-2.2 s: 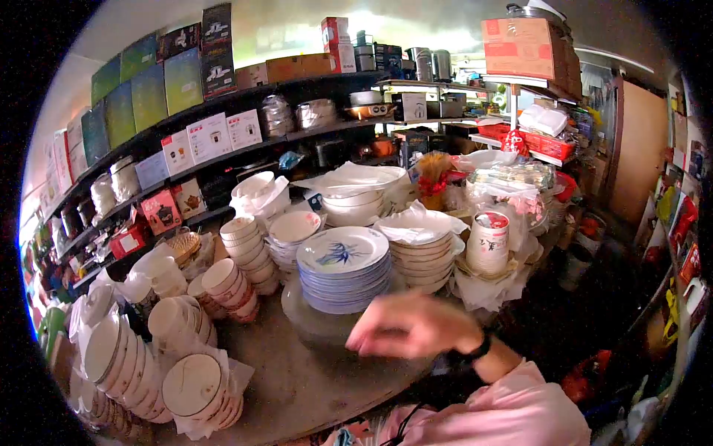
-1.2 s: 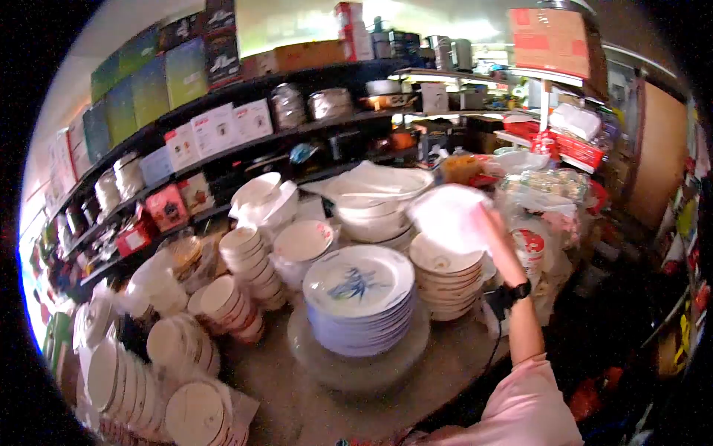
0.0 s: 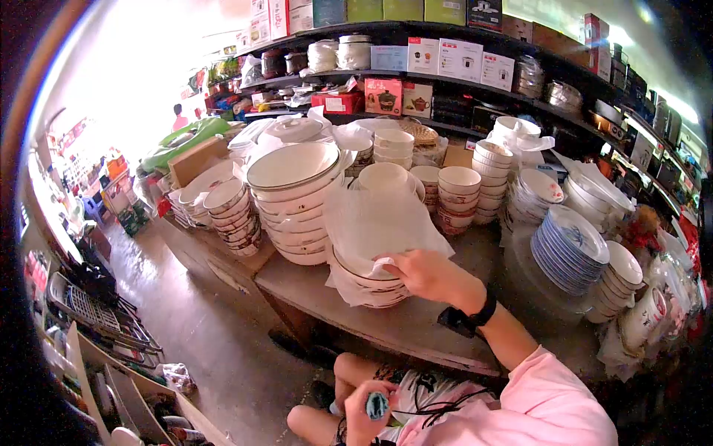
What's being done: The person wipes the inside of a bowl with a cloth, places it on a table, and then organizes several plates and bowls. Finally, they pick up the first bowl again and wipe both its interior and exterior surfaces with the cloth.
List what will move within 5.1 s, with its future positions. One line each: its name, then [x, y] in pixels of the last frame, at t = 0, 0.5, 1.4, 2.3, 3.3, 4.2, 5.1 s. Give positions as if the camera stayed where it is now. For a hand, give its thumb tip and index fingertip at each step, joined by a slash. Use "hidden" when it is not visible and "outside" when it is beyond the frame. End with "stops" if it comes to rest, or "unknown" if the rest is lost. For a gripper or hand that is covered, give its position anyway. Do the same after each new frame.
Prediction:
white wrapping sheet: [380, 224] [387, 240] [386, 240] [383, 238] [380, 244] stops
blue-green cloth: [377, 406] [360, 286] [362, 289] [349, 296] [452, 321] [451, 325] [448, 329]
left hand: [400, 391]/[385, 389] [351, 293]/[359, 269] [350, 290]/[365, 271] [349, 296]/[354, 265] [460, 318]/[458, 307] [460, 321]/[459, 314] [452, 334]/[453, 318]
right hand: [391, 270]/[385, 263] [401, 283]/[396, 274] [406, 287]/[391, 275] [416, 269]/[414, 257] [625, 283]/[625, 280] [638, 256]/[636, 241] [634, 269]/[638, 264]

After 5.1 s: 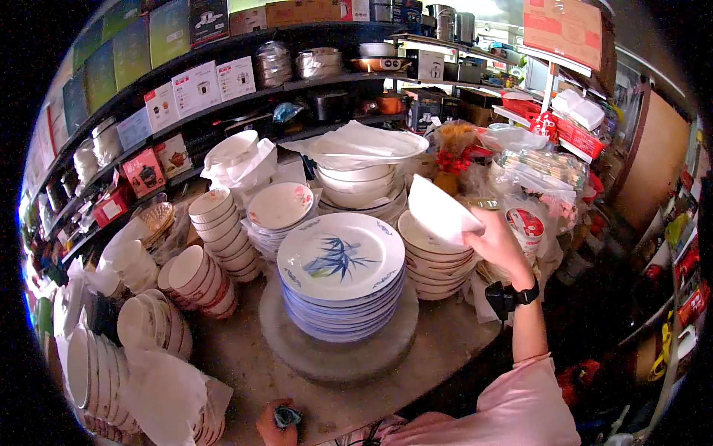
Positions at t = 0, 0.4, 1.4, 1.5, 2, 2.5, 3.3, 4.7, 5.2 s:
white bowl with flower pattern: [442, 214] [449, 194] [482, 152] [484, 146] [334, 386] outside outside hidden outside
blue-green cloth: [286, 416] [286, 414] [284, 409] [283, 409] outside hidden hidden outside outside
left hand: [294, 417]/[283, 402] [291, 414]/[275, 399] [297, 411]/[274, 396] [299, 410]/[272, 395] outside unknown
right hand: [459, 231]/[462, 219] [472, 222]/[472, 211] [511, 157]/[498, 144] [522, 158]/[502, 139] [418, 407]/[380, 394] outside outside unknown

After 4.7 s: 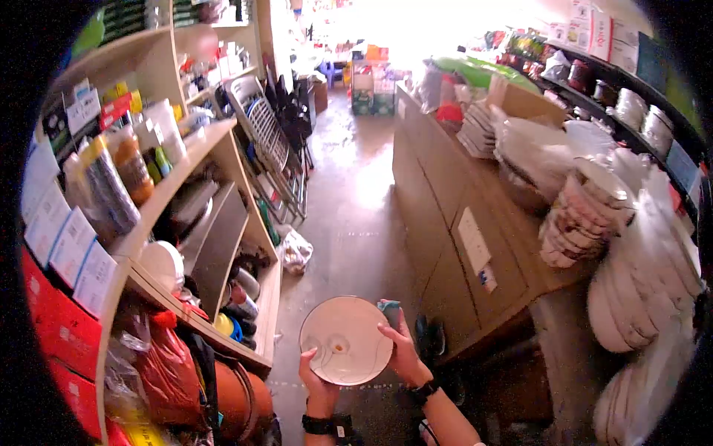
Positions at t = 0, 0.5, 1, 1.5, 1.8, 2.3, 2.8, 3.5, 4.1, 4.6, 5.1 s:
white bowl with flower pattern: [345, 340] [349, 348] [348, 350] [347, 347] [342, 348] [335, 344] [343, 348] [332, 349] [333, 348] [337, 342] [348, 348]
blue-green cloth: [389, 310] [387, 319] [388, 327] [384, 322] [375, 323] [377, 319] [348, 334] [344, 351] [340, 375] [334, 364] [334, 343]
left hand: [308, 345]/[321, 329] [328, 355]/[313, 344] [322, 354]/[313, 334] [307, 343]/[314, 331] [308, 347]/[309, 333] [307, 348]/[301, 335] [324, 347]/[318, 334] [316, 348]/[307, 336] [317, 349]/[307, 338] [316, 346]/[309, 335] [326, 345]/[324, 335]
right hand: [380, 323]/[383, 302] [387, 320]/[378, 306] [372, 334]/[370, 327] [375, 325]/[373, 322] [372, 324]/[365, 328] [372, 324]/[376, 311] [361, 335]/[354, 325] [357, 356]/[349, 346] [344, 377]/[349, 370] [329, 367]/[330, 365] [333, 351]/[337, 342]

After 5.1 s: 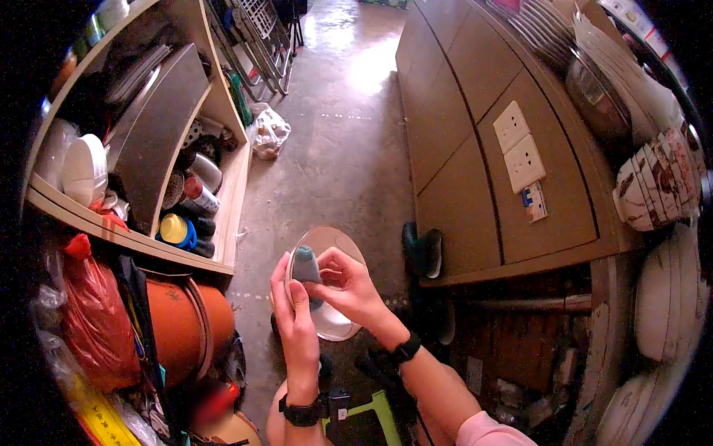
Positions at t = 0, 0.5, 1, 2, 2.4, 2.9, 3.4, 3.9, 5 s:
white bowl with flower pattern: [328, 281] [330, 288] [322, 286] [318, 287] [323, 285] [315, 279] [310, 288] [315, 284] [346, 315]
blue-green cloth: [305, 269] [332, 248] [354, 227] [319, 282] [312, 265] [310, 313] [328, 309] [338, 243] [387, 228]
left hand: [292, 276]/[290, 255] [300, 280]/[292, 257] [277, 281]/[279, 256] [290, 281]/[284, 256] [297, 281]/[287, 257] [277, 282]/[274, 259] [280, 283]/[273, 259] [273, 282]/[271, 257] [277, 282]/[309, 277]
right hand: [304, 283]/[310, 267] [327, 256]/[342, 250] [350, 240]/[362, 228] [322, 287]/[331, 273] [311, 269]/[317, 250] [300, 307]/[298, 293] [335, 310]/[335, 298] [344, 250]/[351, 237] [407, 234]/[366, 218]

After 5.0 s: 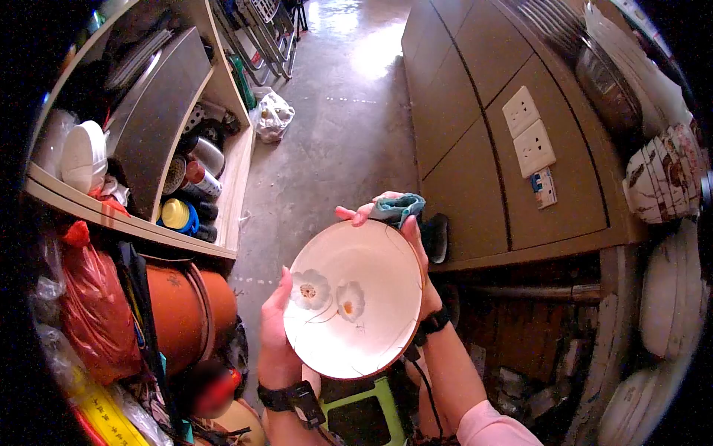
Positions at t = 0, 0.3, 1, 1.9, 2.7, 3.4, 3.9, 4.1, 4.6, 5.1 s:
white bowl with flower pattern: [353, 299] [357, 296] [355, 285] [324, 279] [319, 285] [312, 280] [303, 281] [301, 284] [322, 293] [327, 297]
blue-green cloth: [398, 207] [401, 205] [362, 218] [346, 212] [343, 209] [339, 219] [325, 234] [322, 239] [334, 242] [341, 240]
left hand: [281, 264]/[315, 259] [294, 265]/[329, 256] [323, 322]/[311, 318] [322, 304]/[300, 322] [259, 297]/[264, 325] [292, 284]/[284, 310] [299, 276]/[292, 290] [296, 273]/[292, 294] [300, 276]/[299, 290] [299, 278]/[296, 297]
right hand: [418, 214]/[375, 198] [418, 205]/[384, 196] [371, 205]/[353, 225] [364, 203]/[330, 202] [349, 210]/[330, 198] [339, 219]/[325, 198] [323, 232]/[320, 197] [328, 230]/[323, 200] [319, 261]/[322, 209] [319, 251]/[318, 227]

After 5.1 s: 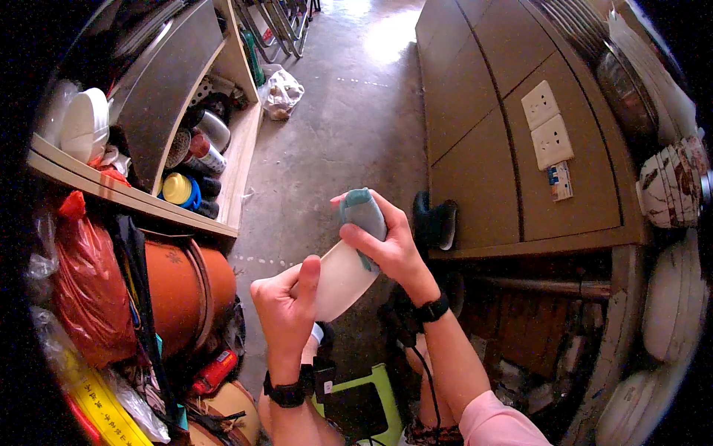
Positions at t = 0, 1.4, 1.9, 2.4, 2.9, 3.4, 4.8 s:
blue-green cloth: [362, 216] [396, 191] [385, 192] [385, 193] [381, 207] [363, 235] [381, 196]
left hand: [316, 254]/[308, 276] [308, 274]/[309, 266] [279, 280]/[279, 299] [284, 276]/[280, 299] [301, 268]/[281, 303] [323, 263]/[310, 271] [292, 312]/[287, 308]
right hand: [338, 227]/[338, 202] [401, 186]/[378, 185] [386, 189]/[362, 184] [384, 193]/[360, 176] [366, 205]/[355, 181] [345, 237]/[342, 203] [387, 186]/[357, 184]

